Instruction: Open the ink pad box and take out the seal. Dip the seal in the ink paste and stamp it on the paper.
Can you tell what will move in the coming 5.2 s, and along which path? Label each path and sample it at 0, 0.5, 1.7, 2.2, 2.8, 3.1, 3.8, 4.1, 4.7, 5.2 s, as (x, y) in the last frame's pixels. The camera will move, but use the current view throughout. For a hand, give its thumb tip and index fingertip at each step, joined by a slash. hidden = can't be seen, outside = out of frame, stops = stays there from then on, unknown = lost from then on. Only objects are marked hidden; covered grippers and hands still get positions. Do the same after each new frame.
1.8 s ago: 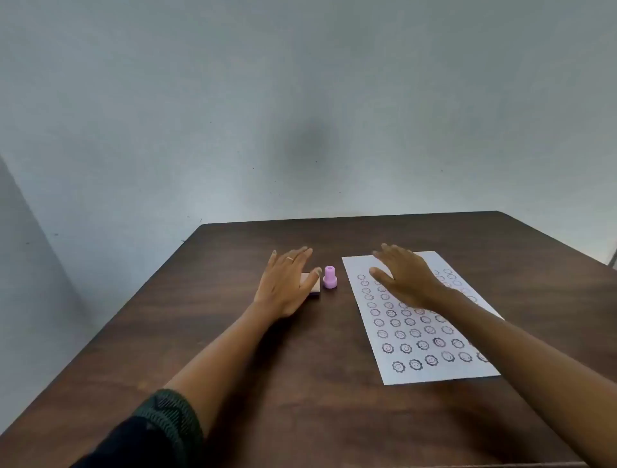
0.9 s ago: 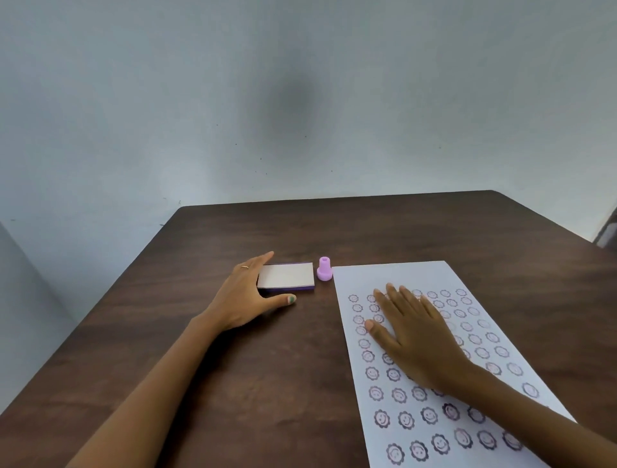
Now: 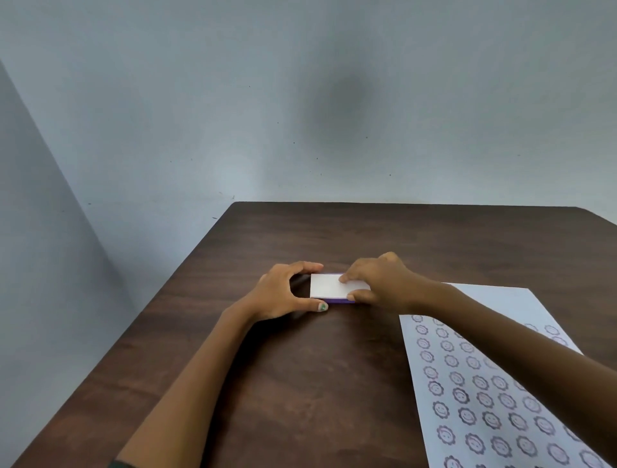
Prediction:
purple ink pad box with white lid: (335, 289) (337, 281) (339, 288) (350, 281) (350, 281) (350, 281) (350, 281) (350, 281) (339, 295) (331, 293)
small pink seal stamp: (384, 282) (384, 282) (384, 282) (395, 287) (406, 284) (412, 281) (424, 276) (422, 282) (338, 277) (322, 292)
pink stamp cap with yellow smiley: (383, 291) (383, 291) (383, 291) (388, 295) (396, 285) (397, 283) (389, 305) (388, 305) hidden hidden
left hand: (327, 305)/(323, 265) (328, 300)/(316, 256) (325, 303)/(320, 270) (344, 294)/(331, 259) (405, 293)/(398, 273) (405, 287)/(397, 272) (399, 302)/(394, 273) (349, 305)/(334, 258) (323, 307)/(319, 269) (324, 306)/(322, 272)
right hand: (346, 290)/(336, 275) (345, 242)/(339, 248) (358, 246)/(356, 248) (388, 284)/(385, 274) (418, 279)/(403, 278) (419, 284)/(406, 270) (423, 274)/(427, 261) (422, 279)/(427, 271) (337, 275)/(336, 260) (322, 291)/(316, 282)

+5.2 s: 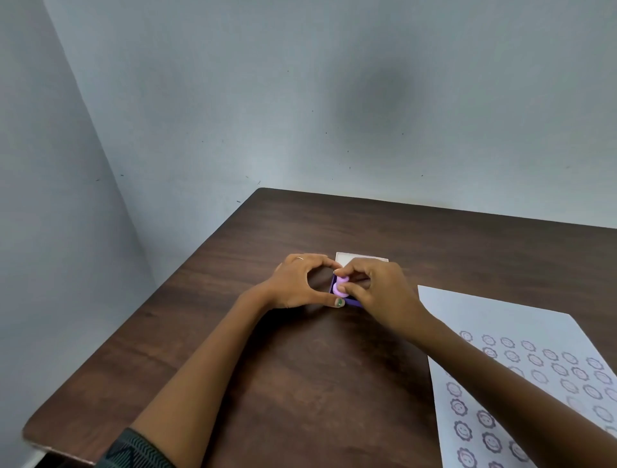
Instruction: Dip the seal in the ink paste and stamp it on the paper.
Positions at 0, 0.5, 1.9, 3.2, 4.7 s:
small pink seal stamp: (341, 285) (341, 284) (341, 283) (342, 282) outside
left hand: (342, 300)/(343, 266) (342, 298)/(342, 264) (343, 299)/(341, 266) (343, 299)/(343, 265) (575, 377)/(533, 310)
right hand: (342, 284)/(337, 275) (337, 285)/(339, 279) (339, 283)/(338, 276) (342, 281)/(341, 273) outside

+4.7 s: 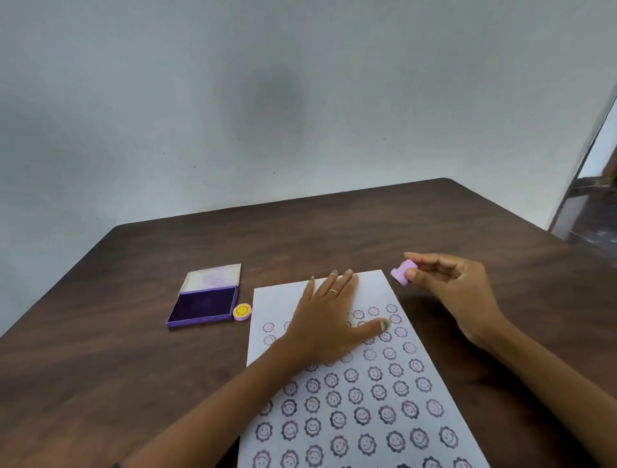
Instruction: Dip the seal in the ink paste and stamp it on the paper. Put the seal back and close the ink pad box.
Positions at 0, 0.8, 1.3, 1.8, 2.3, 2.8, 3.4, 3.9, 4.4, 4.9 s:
small pink seal stamp: (404, 271) (385, 290) (385, 293) (385, 293) (385, 292) (385, 292) (384, 290) (426, 273) (426, 272) (356, 263)
left hand: (382, 319)/(357, 271) (381, 320)/(356, 271) (381, 319)/(356, 271) (382, 319)/(356, 271) (382, 319)/(357, 270) (383, 318)/(357, 269) (381, 318)/(356, 270) (383, 319)/(356, 272) (357, 287)/(354, 267) (248, 277)/(250, 269)
right hand: (405, 275)/(404, 255) (388, 290)/(383, 271) (387, 293)/(381, 275) (386, 293)/(381, 275) (383, 296)/(380, 278) (380, 299)/(380, 283) (380, 300)/(380, 284) (425, 276)/(429, 265) (430, 272)/(431, 262) (354, 263)/(359, 252)

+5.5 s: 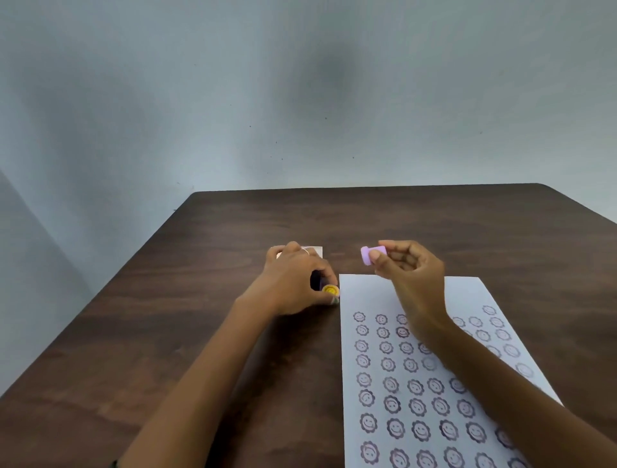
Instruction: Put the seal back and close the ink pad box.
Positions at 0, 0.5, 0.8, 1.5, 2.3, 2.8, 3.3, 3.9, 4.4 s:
purple ink pad box with white lid: (308, 265) (308, 265) (308, 265) (308, 265) (292, 279) stops
small pink seal stamp: (373, 254) (368, 252) (371, 252) (367, 257) (363, 275) (350, 265) (335, 270) stops
pink stamp cap with yellow smiley: (331, 291) (352, 247) (356, 250) (353, 257) (356, 279) (346, 270) (337, 278) stops
left hand: (340, 290)/(336, 282) (355, 247)/(353, 236) (357, 251)/(354, 240) (355, 262)/(350, 249) (288, 294)/(275, 256) (286, 296)/(277, 260) (285, 297)/(275, 264) stops
right hand: (371, 252)/(379, 242) (370, 255)/(371, 244) (372, 254)/(373, 241) (365, 260)/(369, 240) (364, 273)/(366, 260) (349, 263)/(351, 247) (329, 270)/(330, 249) (311, 246)/(304, 244) (313, 233)/(305, 240)

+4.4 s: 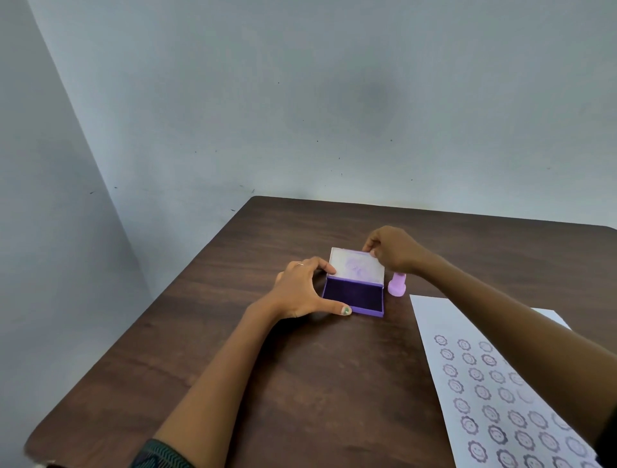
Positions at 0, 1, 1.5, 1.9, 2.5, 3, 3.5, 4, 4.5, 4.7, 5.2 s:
purple ink pad box with white lid: (355, 287) (348, 294) (349, 295) (349, 293) (346, 275) stops
pink stamp cap with yellow smiley: (396, 292) (396, 292) (396, 292) (396, 292) (396, 292) (396, 292) (396, 292) (390, 291) (390, 280) stops
left hand: (349, 306)/(334, 272) (347, 308)/(339, 274) (347, 309)/(341, 273) (351, 308)/(338, 265) (394, 318)/(377, 275) (395, 303)/(373, 261) (396, 302)/(374, 258) (388, 298)/(373, 258) (386, 296)/(372, 256) (388, 295)/(374, 254) (386, 294)/(377, 256)
right hand: (376, 248)/(367, 254) (377, 303)/(362, 294) (368, 311)/(358, 298) (368, 310)/(360, 300) (456, 347)/(456, 303) (429, 304)/(441, 276) (417, 294)/(427, 265) (390, 283)/(392, 271) (391, 273)/(393, 263) (394, 267)/(394, 260) (423, 294)/(429, 274)

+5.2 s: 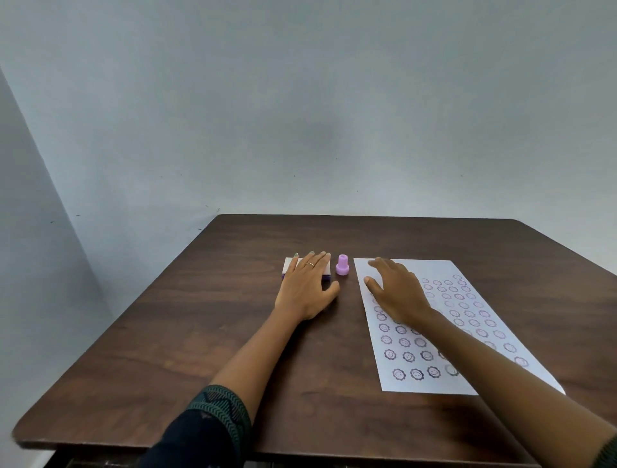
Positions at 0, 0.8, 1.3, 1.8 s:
left hand: (336, 280)/(328, 251) (339, 280)/(332, 253) (336, 275)/(324, 252) (343, 262)/(327, 241)
right hand: (365, 276)/(370, 261) (368, 283)/(372, 266) (372, 287)/(376, 276) (371, 271)/(381, 254)

